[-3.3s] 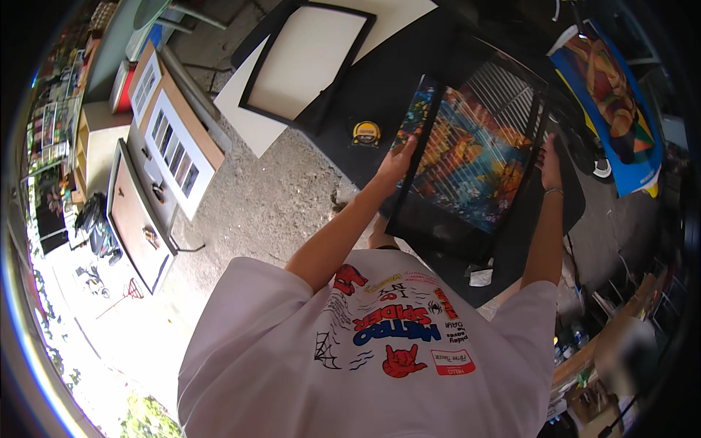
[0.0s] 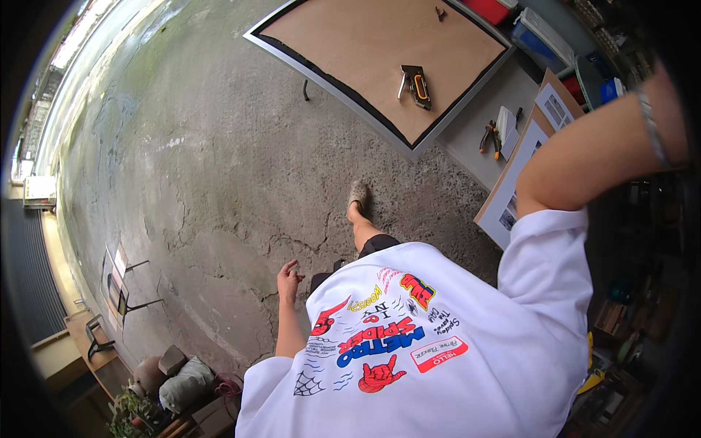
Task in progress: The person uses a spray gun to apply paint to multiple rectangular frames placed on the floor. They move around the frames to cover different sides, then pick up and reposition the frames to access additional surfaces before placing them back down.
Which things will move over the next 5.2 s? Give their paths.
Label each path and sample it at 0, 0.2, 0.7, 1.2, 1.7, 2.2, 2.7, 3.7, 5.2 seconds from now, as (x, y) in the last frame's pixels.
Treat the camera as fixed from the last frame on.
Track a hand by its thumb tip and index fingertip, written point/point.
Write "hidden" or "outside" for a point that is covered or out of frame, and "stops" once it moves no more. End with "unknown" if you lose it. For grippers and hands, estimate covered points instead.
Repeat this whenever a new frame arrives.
metal staple gun with yellow grip: (416, 85) (416, 85) (417, 88) (479, 104) (504, 118) stops
red-handled pliers: (440, 14) (440, 14) (440, 14) (440, 14) (440, 14) (444, 13) (441, 21) (489, 110) (489, 110)
large silver frame: (378, 55) (378, 55) (378, 55) (378, 55) (378, 55) (378, 55) (378, 55) (394, 50) (389, 45)
left hand: (294, 273)/(296, 261) (292, 262)/(295, 254) (257, 215)/(259, 214) (254, 62)/(255, 61) (297, 55)/(298, 52) (269, 119)/(266, 122) (268, 126)/(268, 131) (270, 53)/(269, 65) (278, 17)/(267, 26)

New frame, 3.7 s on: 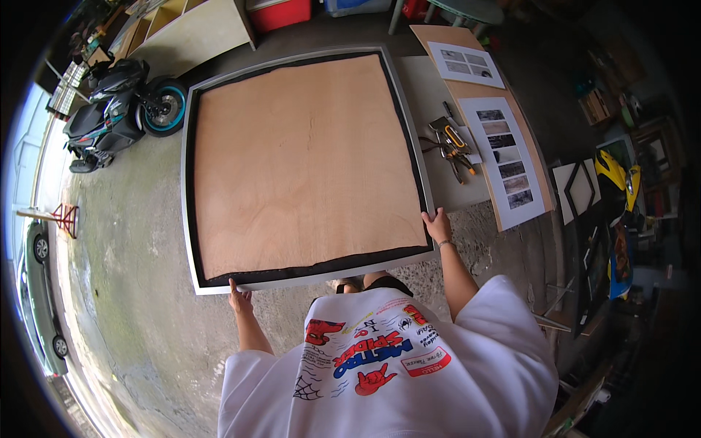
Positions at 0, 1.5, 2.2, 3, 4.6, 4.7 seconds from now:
large silver frame: (305, 166) (300, 169) (391, 135) (496, 119) (488, 113) (491, 114)
left hand: (227, 279)/(234, 281) (189, 242)/(191, 256) (231, 199)/(244, 209) (403, 162)/(404, 178) (423, 154)/(416, 174) (422, 155)/(416, 174)
right hand: (420, 213)/(435, 210) (434, 196)/(440, 210) (527, 171)/(528, 184) (572, 147)/(573, 157) (553, 133)/(555, 141) (554, 135)/(556, 143)

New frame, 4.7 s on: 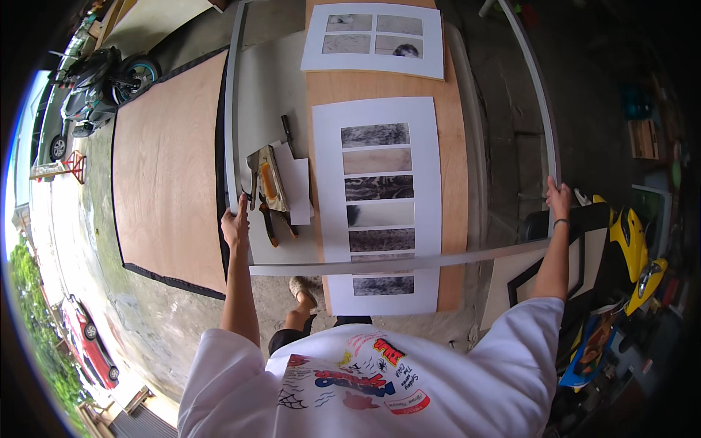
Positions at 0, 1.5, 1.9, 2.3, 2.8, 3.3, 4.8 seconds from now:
large silver frame: (394, 124) (357, 132) stops
plywood board covered in black fabric: (170, 177) (170, 177) (170, 177) (170, 177) (167, 200) (167, 197) (49, 194)
left hand: (244, 195)/(243, 213) (225, 247)/(223, 252) (211, 305)/(215, 310) (208, 302)/(192, 296) (201, 284)/(184, 268) (198, 282)/(185, 265) (83, 341)/(68, 336)
right hand: (549, 173)/(549, 187) (516, 193)/(522, 186) (327, 279)/(327, 271) (248, 281)/(260, 270) (241, 267)/(254, 258) (241, 272)/(253, 263) unknown

